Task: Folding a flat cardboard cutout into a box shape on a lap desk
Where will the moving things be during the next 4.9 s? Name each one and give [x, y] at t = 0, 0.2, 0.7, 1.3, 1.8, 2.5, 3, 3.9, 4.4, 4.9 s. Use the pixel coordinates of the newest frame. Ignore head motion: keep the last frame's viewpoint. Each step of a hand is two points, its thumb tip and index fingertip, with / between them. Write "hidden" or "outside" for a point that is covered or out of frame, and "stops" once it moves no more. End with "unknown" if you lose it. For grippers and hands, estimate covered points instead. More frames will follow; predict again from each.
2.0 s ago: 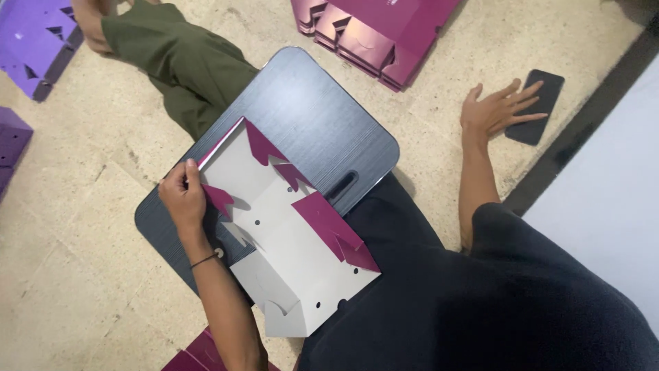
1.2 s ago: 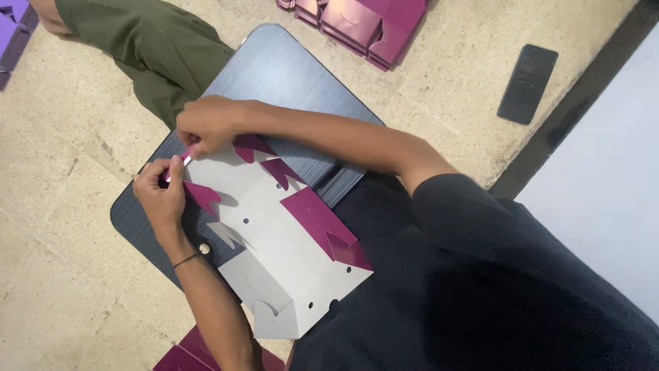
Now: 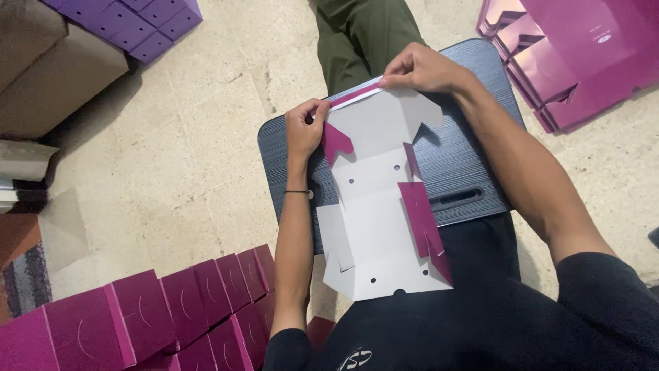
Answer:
magenta cardboard box with white interior: [379, 196] [380, 193] [377, 194] [373, 193] [372, 192] [369, 179] [370, 179] [371, 176] [343, 138] [344, 126]
left hand: [327, 102]/[332, 110] [325, 100]/[330, 110] [326, 100]/[330, 113] [310, 128]/[319, 97] [305, 108]/[313, 119] [301, 100]/[307, 109] [304, 97]/[314, 94] [309, 102]/[310, 90] [249, 112]/[242, 106] [262, 121]/[268, 106]
right hand: [379, 85]/[385, 96] [376, 79]/[380, 90] [380, 85]/[380, 93] [377, 81]/[385, 92] [377, 83]/[382, 94] [392, 82]/[382, 82] [378, 91]/[373, 84] [375, 77]/[372, 74] [401, 47]/[383, 55] unknown

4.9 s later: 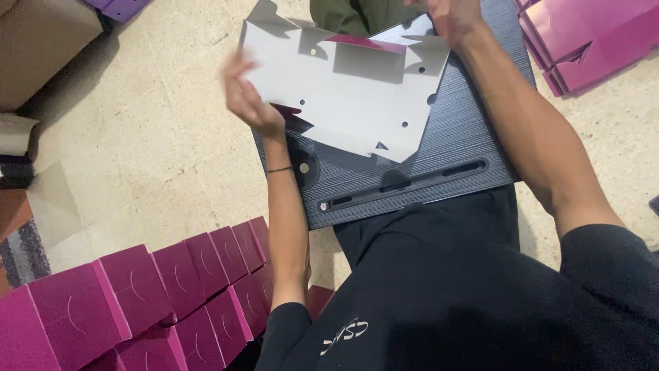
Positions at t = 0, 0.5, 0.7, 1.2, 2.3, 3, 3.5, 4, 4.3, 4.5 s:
magenta cardboard box with white interior: [338, 88] [346, 107] [344, 103] [304, 74] [310, 81] [310, 97] [311, 100] [304, 94] stops
left hand: [246, 82]/[253, 66] [362, 124]/[353, 99] [354, 118]/[347, 82] [308, 68]/[301, 57] [346, 106]/[347, 93] [337, 96]/[337, 93] [340, 108]/[344, 106] [334, 100]/[336, 91] [338, 104]/[342, 91] [339, 106]/[343, 88]

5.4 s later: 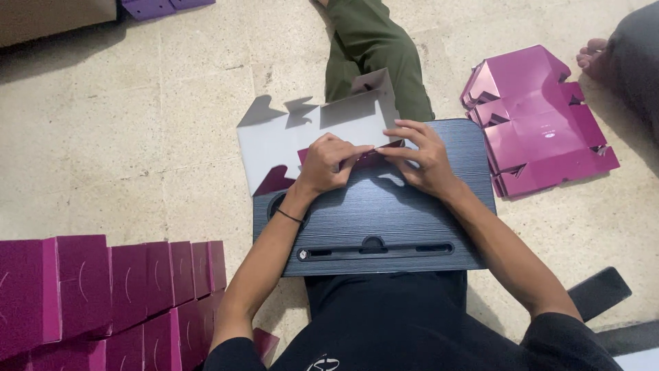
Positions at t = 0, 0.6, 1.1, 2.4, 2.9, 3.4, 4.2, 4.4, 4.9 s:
magenta cardboard box with white interior: [324, 130] [356, 117] [357, 117] [375, 105] [362, 115] [365, 129] [361, 126] [359, 126] [385, 106]
left hand: [358, 154]/[371, 151] [343, 131]/[340, 111] [347, 130]/[335, 131] [380, 170]/[383, 153] [337, 138]/[335, 140] [355, 173]/[367, 168] [360, 179]/[359, 156] [360, 176]/[357, 158] [364, 168]/[362, 165]
right hand: [388, 153]/[382, 150] [422, 129]/[416, 130] [422, 129]/[417, 130] [407, 142]/[403, 134] [371, 221]/[354, 198] [441, 131]/[434, 130] [398, 183]/[396, 175] [381, 203]/[366, 186] [419, 136]/[434, 95]

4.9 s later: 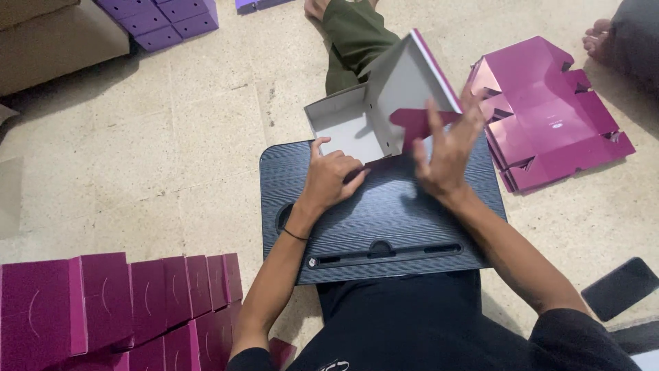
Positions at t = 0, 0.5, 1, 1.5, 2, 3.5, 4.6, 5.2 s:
magenta cardboard box with white interior: [379, 111] [369, 123] [375, 144] [378, 127] [386, 114] [393, 115] [377, 138] [378, 134]
left hand: [364, 172]/[362, 170] [369, 179]/[365, 179] [400, 198]/[394, 202] [376, 175]/[374, 177] [360, 161]/[365, 149] [362, 161]/[353, 161] [335, 135]/[328, 131] [339, 143]/[332, 121]
right hand: [413, 138]/[424, 96] [415, 129]/[419, 127] [399, 144]/[408, 131] [397, 143]/[397, 127] [390, 154]/[387, 152] [395, 158]/[387, 159] [416, 135]/[419, 132] [423, 129]/[428, 120]

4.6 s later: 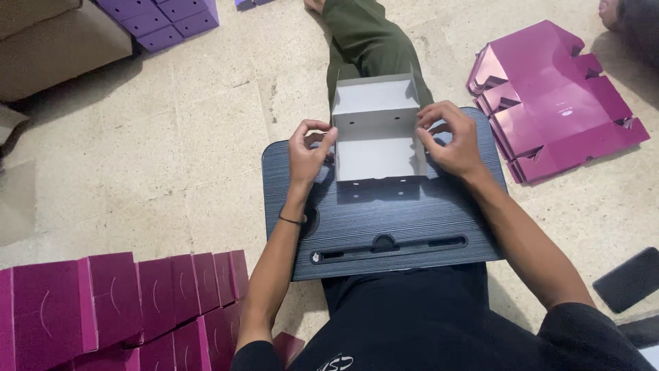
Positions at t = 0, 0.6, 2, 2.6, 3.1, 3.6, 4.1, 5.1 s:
magenta cardboard box with white interior: [378, 132] [379, 128] [377, 122] [378, 123] [376, 117] [379, 126] [383, 145] [387, 143]
left hand: [335, 130]/[328, 126] [339, 138]/[332, 116] [335, 137]/[330, 113] [336, 138]/[331, 112] [338, 140]/[332, 115] [339, 140]/[332, 116] [341, 138]/[338, 118] [339, 151]/[340, 145]
right hand: [417, 128]/[420, 125] [424, 122]/[430, 112] [418, 131]/[421, 119] [422, 132]/[424, 116] [420, 132]/[425, 110] stops

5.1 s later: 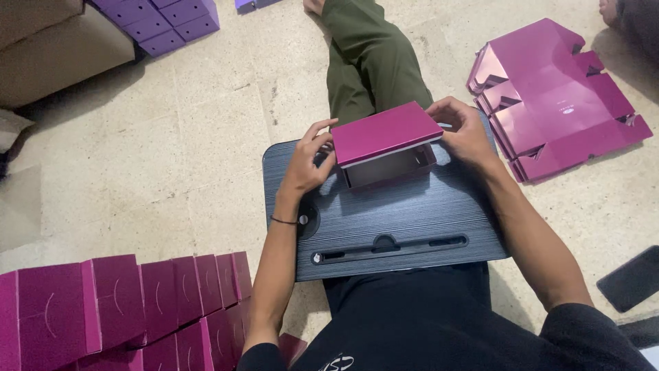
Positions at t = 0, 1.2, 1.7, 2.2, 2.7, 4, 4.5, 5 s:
magenta cardboard box with white interior: [386, 144] [384, 145] [383, 143] [383, 141] [387, 144] [396, 150] [400, 151] [394, 142]
left hand: [338, 153]/[339, 146] [345, 156]/[339, 139] [330, 148]/[339, 137] [340, 151]/[338, 135] [353, 158]/[337, 144] [332, 179]/[345, 130] [361, 196]/[368, 148] [361, 174]/[362, 127]
right hand: [421, 130]/[427, 110] [423, 128]/[423, 96] [425, 127]/[424, 104] [424, 126]/[423, 106] [421, 127]/[420, 97] [471, 95]/[459, 91] [433, 132]/[430, 99] [425, 143]/[425, 98]

